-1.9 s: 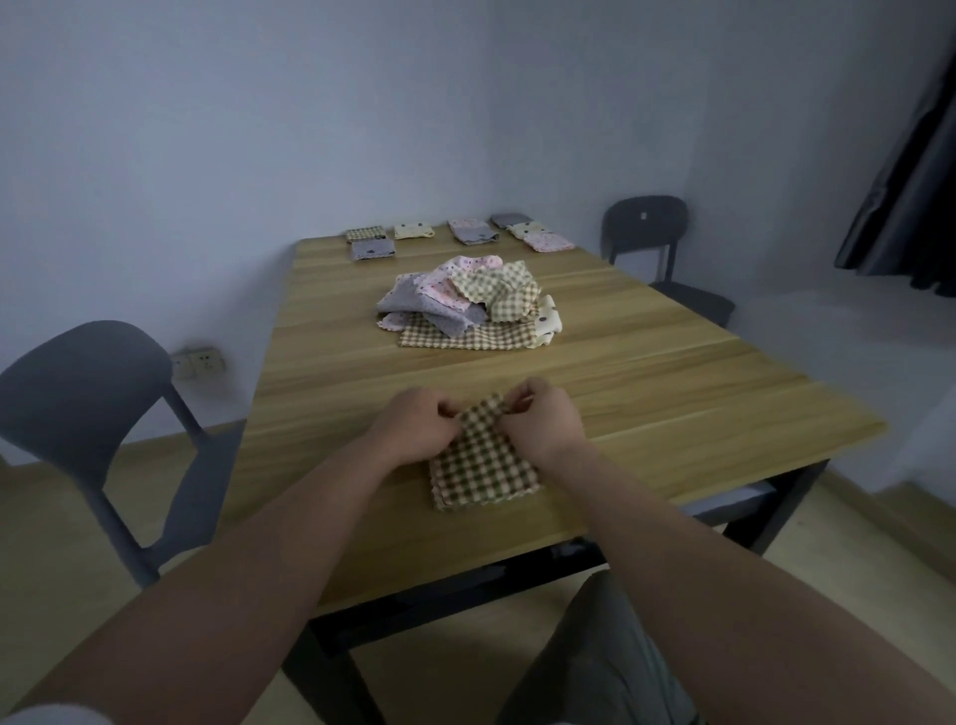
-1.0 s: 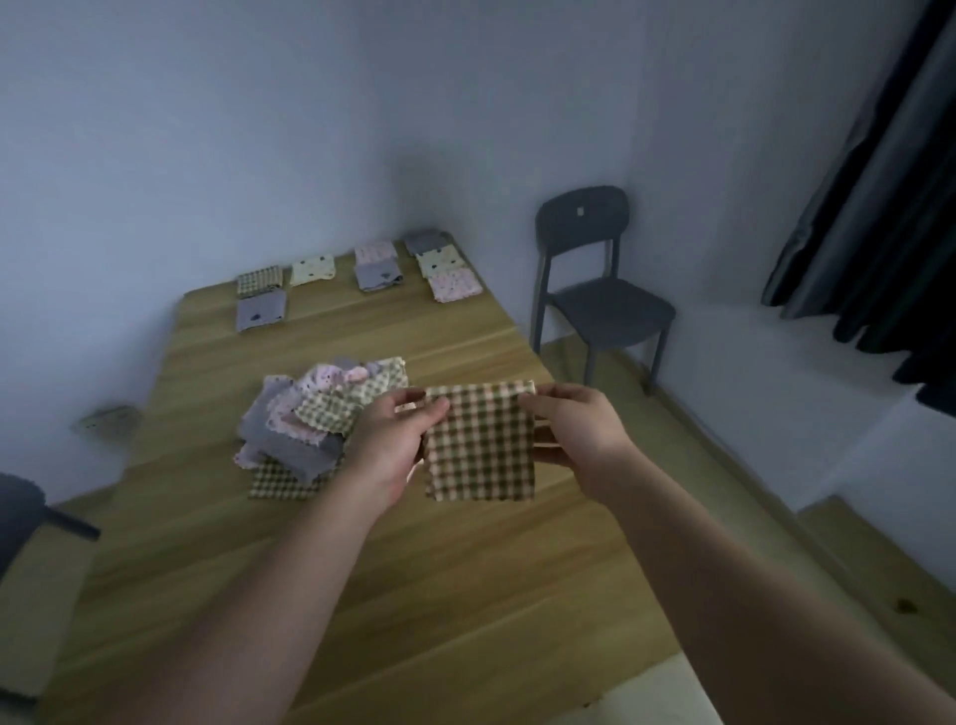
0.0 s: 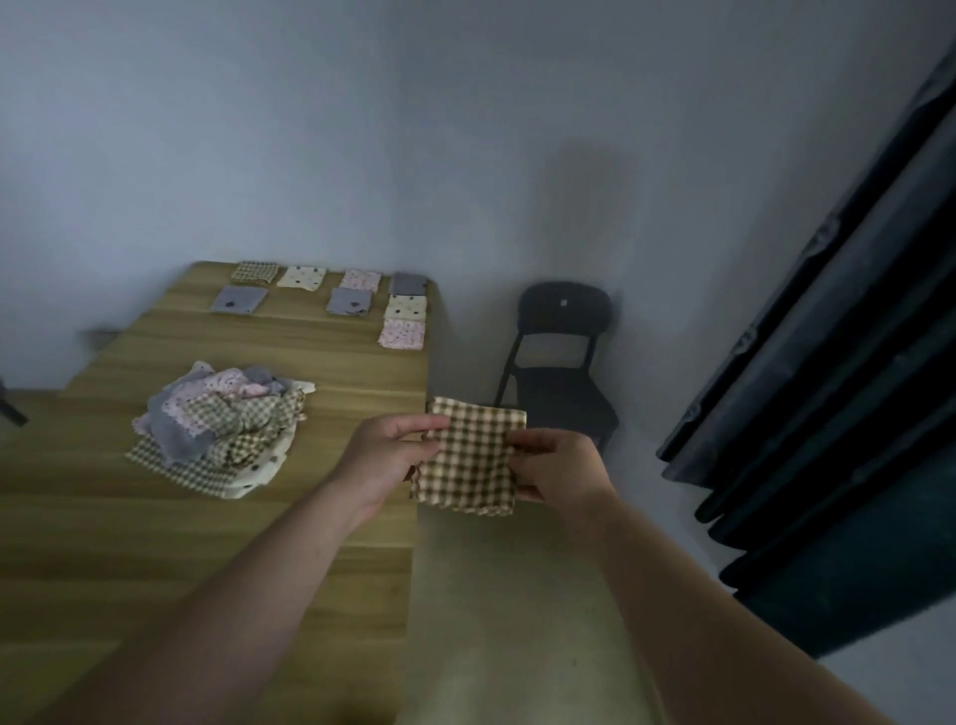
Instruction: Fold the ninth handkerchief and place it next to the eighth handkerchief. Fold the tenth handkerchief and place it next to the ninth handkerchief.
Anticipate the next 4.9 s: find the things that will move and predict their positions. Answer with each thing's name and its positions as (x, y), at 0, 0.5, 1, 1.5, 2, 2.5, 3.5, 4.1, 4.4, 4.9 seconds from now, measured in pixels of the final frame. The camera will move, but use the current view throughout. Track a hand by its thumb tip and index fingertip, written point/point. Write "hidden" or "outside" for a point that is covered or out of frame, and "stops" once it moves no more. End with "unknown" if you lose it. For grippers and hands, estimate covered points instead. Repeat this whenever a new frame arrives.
brown gingham handkerchief: (469, 456) (478, 381) (437, 317) (377, 301) (347, 331) stops
left hand: (442, 449)/(450, 419) (463, 371)/(467, 344) (420, 300)/(428, 284) (358, 281)/(365, 274) (326, 320)/(334, 315) (346, 334)/(345, 323) (350, 343)/(352, 330) (378, 381)/(385, 379) (343, 430)/(349, 424) (289, 504)/(299, 496)
right hand: (514, 462)/(509, 439) (503, 361)/(508, 358) (460, 309)/(457, 302) (401, 289)/(395, 284) (367, 317)/(363, 312) (355, 295)/(352, 300) (364, 298)/(344, 296) (401, 345)/(381, 344) (393, 383)/(372, 387) (371, 466)/(343, 468)

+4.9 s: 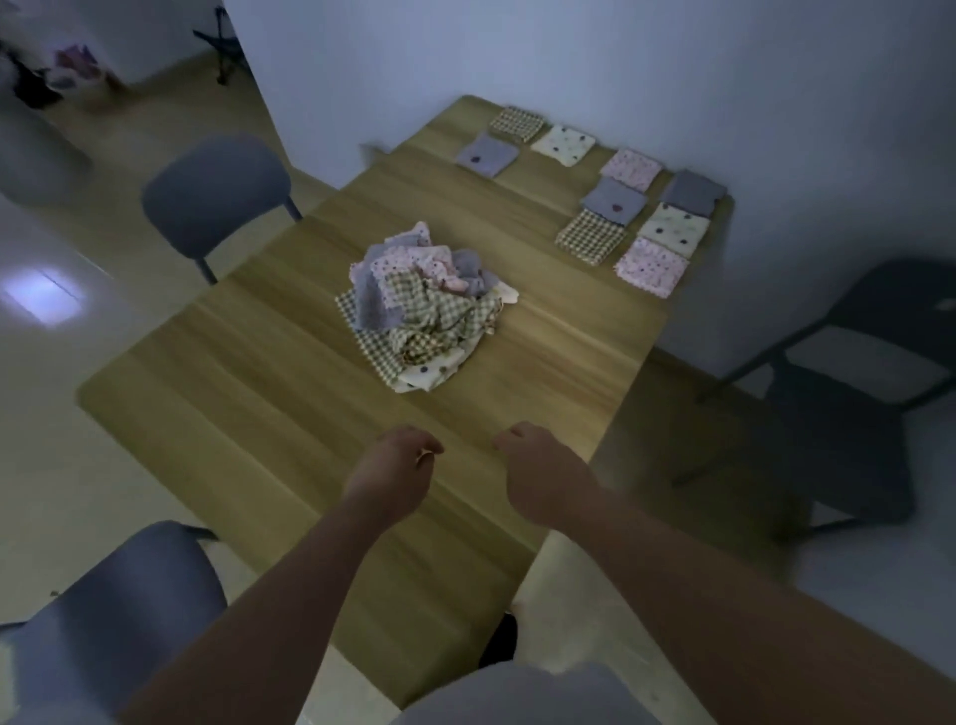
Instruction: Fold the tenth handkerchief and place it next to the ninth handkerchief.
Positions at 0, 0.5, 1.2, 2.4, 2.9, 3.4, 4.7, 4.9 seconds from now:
cream polka-dot handkerchief: (433, 372) (433, 372) (433, 372) (435, 373) (363, 379) (302, 436) (271, 410) (282, 410)
left hand: (426, 454)/(439, 449) (357, 536)/(375, 531) (303, 436)/(313, 436) (348, 369)/(353, 375) (318, 386)/(324, 380) (253, 416)/(271, 419) (263, 347)/(259, 348) (270, 347)/(274, 330)
right hand: (526, 468)/(497, 445) (472, 577)/(452, 522) (394, 491)/(395, 447) (415, 394)/(424, 385) (363, 379)/(369, 378) (309, 405)/(306, 411) (233, 415)/(247, 402) (245, 406)/(260, 402)

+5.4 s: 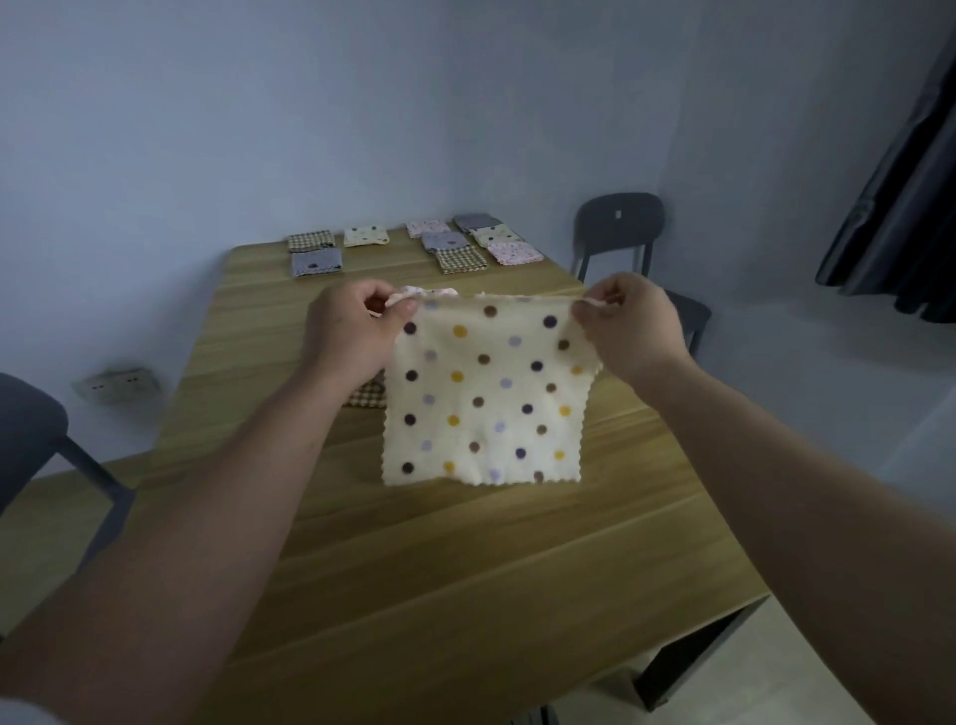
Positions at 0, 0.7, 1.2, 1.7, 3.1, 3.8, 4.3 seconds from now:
cream polka-dot handkerchief: (485, 389) (489, 499) (494, 507) (490, 499) (516, 457) (525, 440) (513, 439)
left hand: (410, 295)/(405, 294) (408, 511)/(413, 527) (407, 453)/(410, 464) (429, 455)/(432, 455) (435, 416)/(439, 405) (446, 411)/(446, 405) (428, 407)/(433, 401)
right hand: (583, 297)/(588, 304) (576, 509)/(578, 510) (574, 466)/(570, 472) (562, 468)/(562, 458) (598, 420)/(594, 398) (613, 412)/(604, 388) (594, 393)/(586, 381)

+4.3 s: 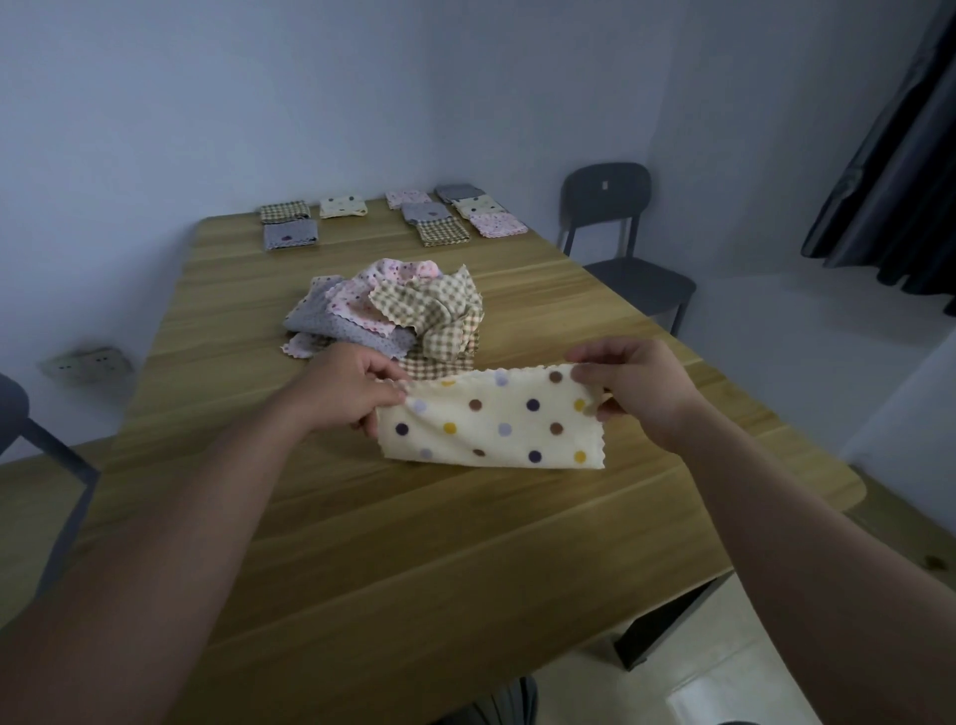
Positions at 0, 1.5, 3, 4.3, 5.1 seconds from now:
cream polka-dot handkerchief: (493, 417) (484, 457) (504, 461) (537, 466) (539, 469)
left hand: (404, 386)/(410, 380) (480, 444)/(476, 411) (473, 450)/(463, 406) (592, 485)/(531, 415) (483, 441)/(486, 403)
right hand: (576, 370)/(568, 357) (500, 445)/(512, 407) (550, 443)/(556, 410) (607, 388)/(612, 407) (601, 384)/(613, 401)

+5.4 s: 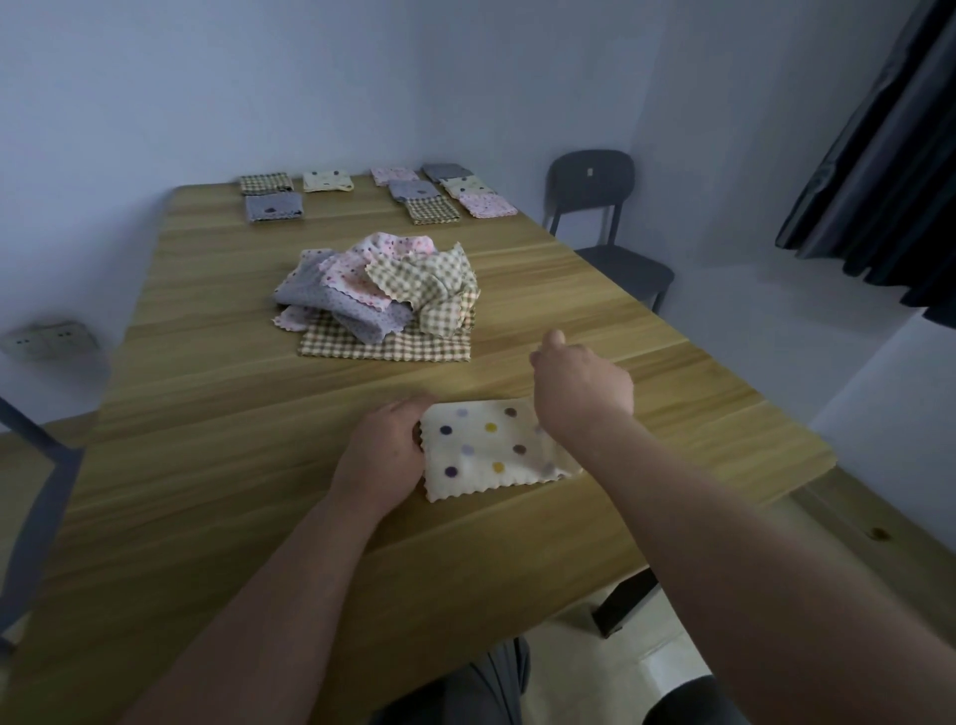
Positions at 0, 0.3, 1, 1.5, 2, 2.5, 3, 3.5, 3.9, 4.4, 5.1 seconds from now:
cream polka-dot handkerchief: (502, 444) (467, 451) (444, 453) (473, 447) (475, 443) (478, 453) (374, 410) outside outside outside outside
left hand: (413, 428)/(434, 394) (413, 424)/(418, 395) (393, 416)/(410, 381) (460, 435)/(465, 396) (447, 414)/(436, 385) (441, 429)/(434, 415) (328, 386)/(293, 371) outside outside outside outside
right hand: (548, 361)/(552, 354) (484, 386)/(487, 382) (451, 389)/(451, 402) (485, 428)/(484, 399) (514, 413)/(523, 393) (515, 427)/(517, 421) (413, 380)/(417, 366) (8, 260)/(56, 298) outside outside outside

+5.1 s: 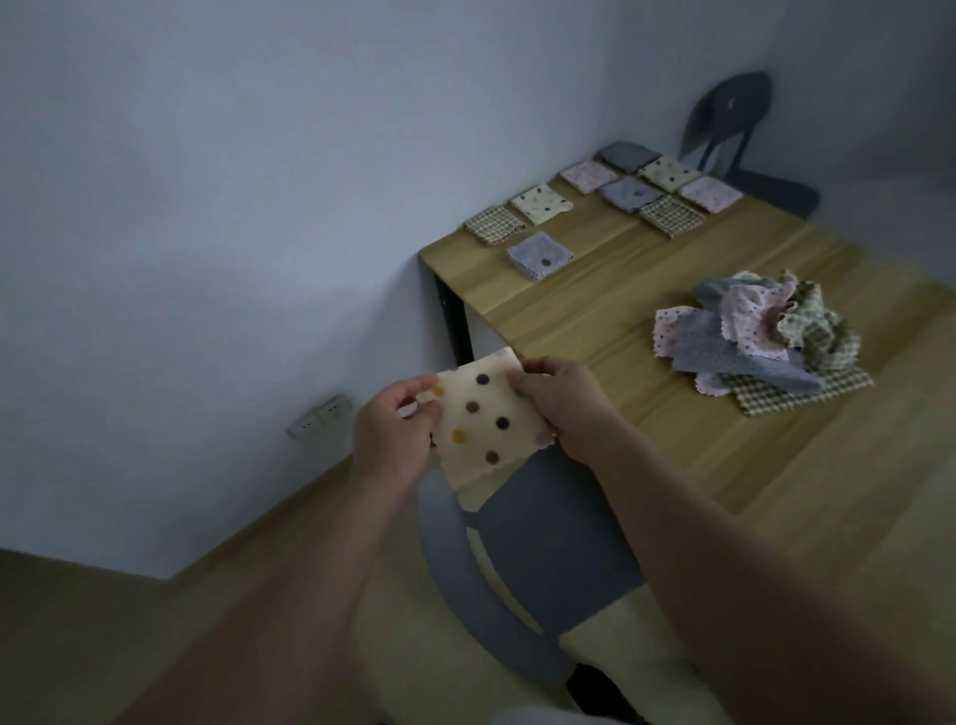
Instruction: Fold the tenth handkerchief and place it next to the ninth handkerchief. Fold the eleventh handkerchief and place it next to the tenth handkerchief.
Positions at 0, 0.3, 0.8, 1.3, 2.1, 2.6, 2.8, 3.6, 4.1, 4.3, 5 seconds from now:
cream polka-dot handkerchief: (484, 416) (403, 424) (386, 349) (418, 259) (453, 262) (453, 259) (453, 250) stops
left hand: (442, 398)/(445, 375) (346, 408)/(343, 360) (365, 310)/(364, 324) (387, 223)/(397, 206) (437, 240)/(451, 234) (434, 243)/(444, 248) (436, 239)/(448, 243) (459, 285)/(470, 293) (567, 512)/(577, 522) (617, 542)/(628, 558) outside
right hand: (514, 371)/(516, 369) (415, 395)/(424, 379) (385, 315)/(400, 307) (422, 253)/(444, 251) (466, 255)/(470, 253) (465, 256)/(474, 250) (476, 255)/(480, 251) (508, 319)/(509, 319) (655, 599)/(662, 575) (736, 643)/(740, 609) outside

